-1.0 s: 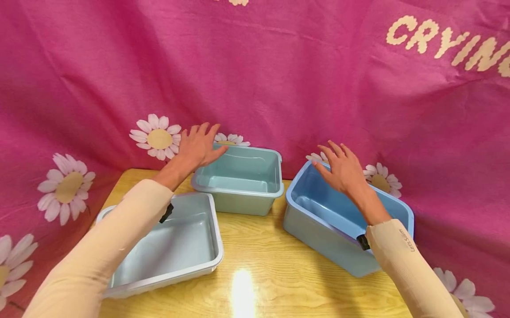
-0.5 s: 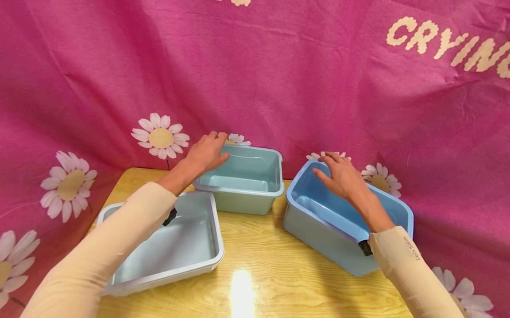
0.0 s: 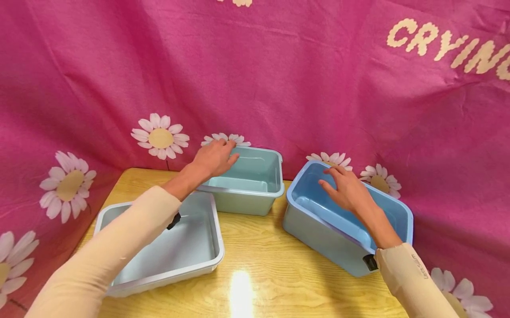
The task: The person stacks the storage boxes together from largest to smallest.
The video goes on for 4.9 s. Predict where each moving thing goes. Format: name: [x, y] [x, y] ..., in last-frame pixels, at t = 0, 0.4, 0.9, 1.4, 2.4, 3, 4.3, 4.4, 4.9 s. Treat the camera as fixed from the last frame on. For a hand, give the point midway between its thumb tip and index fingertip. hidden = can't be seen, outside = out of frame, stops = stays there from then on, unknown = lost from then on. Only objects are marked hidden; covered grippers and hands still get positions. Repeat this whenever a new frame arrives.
left hand: [239, 153] [247, 157] [254, 162] [260, 164] [270, 166] [277, 168] [290, 174] [291, 175] [294, 179]
right hand: [322, 178] [326, 187] [330, 197] [338, 205] [357, 220] [374, 226] [402, 245] [403, 247] [404, 251]

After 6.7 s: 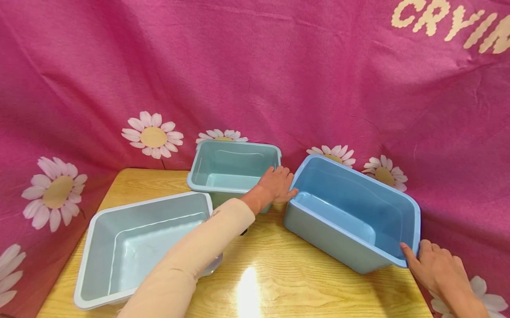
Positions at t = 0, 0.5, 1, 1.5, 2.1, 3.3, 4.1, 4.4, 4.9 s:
large blue plastic box: [350, 216] [349, 216] [349, 218] [348, 220] [349, 220] [347, 227] [343, 236] [339, 241] [330, 241]
left hand: [294, 184] [292, 186] [292, 188] [291, 190] [290, 192] [279, 209] [272, 225] [268, 233] [260, 240]
right hand: [409, 247] [411, 247] [413, 248] [412, 251] [416, 253] [420, 262] [419, 267] [414, 268] [405, 266]

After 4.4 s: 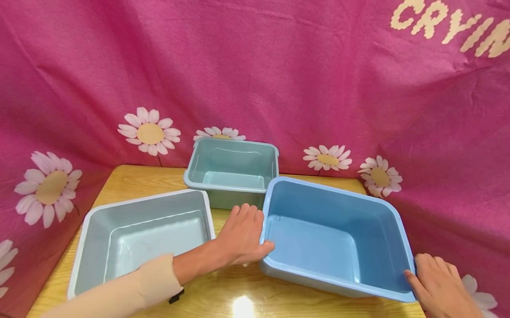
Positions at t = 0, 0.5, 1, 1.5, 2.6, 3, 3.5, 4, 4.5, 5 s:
large blue plastic box: [335, 239] [326, 240] [316, 239] [303, 236] [289, 234] stops
left hand: [265, 232] [257, 238] [248, 239] [237, 239] [226, 239] [225, 239] [226, 237] [220, 224] [197, 220] [178, 219]
right hand: [408, 267] [399, 265] [386, 260] [372, 254] [356, 247] [355, 246] [355, 246] [351, 233] [324, 218] [299, 209]

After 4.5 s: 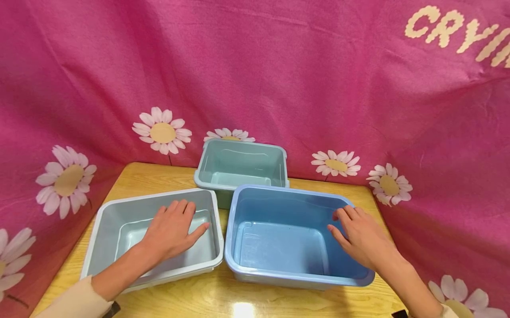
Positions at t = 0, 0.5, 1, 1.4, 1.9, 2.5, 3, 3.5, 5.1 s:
left hand: [205, 218] [187, 217] [166, 216] [150, 219] [131, 224] [120, 228] [116, 230] [112, 232] [98, 244]
right hand: [331, 223] [307, 212] [285, 211] [265, 215] [245, 213] [225, 210] [223, 218] [222, 220] [220, 222]

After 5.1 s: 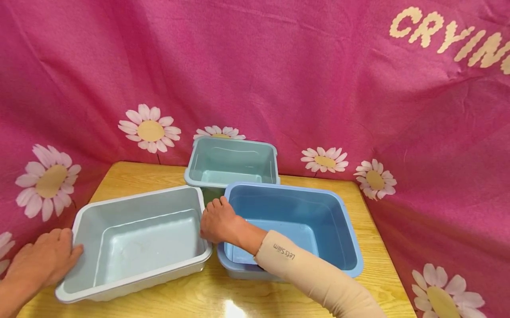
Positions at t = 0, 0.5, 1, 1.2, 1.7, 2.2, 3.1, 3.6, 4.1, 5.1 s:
pale gray plastic box: [137, 242] [129, 242] [123, 237] [122, 234] [126, 220] [135, 206] [171, 186] [198, 181] [229, 179] [276, 185]
right hand: [211, 220] [210, 217] [212, 212] [213, 212] [221, 204] [238, 194] [271, 187] [289, 186] [313, 186] [355, 195]

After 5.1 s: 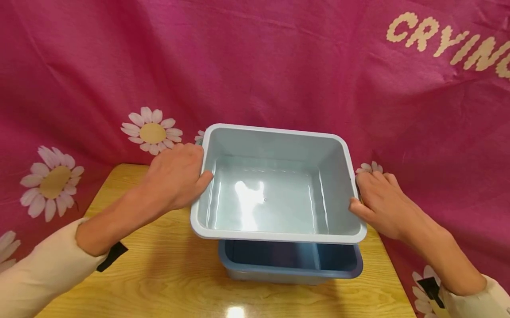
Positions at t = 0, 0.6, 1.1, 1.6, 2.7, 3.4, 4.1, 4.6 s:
pale gray plastic box: [277, 185] [289, 194] [292, 202] [291, 207] [288, 219] [286, 223] stops
left hand: [212, 166] [224, 172] [228, 180] [230, 187] [231, 199] [232, 203] [233, 206] [235, 206]
right hand: [355, 196] [362, 205] [362, 211] [359, 216] [350, 226] [344, 230] stops

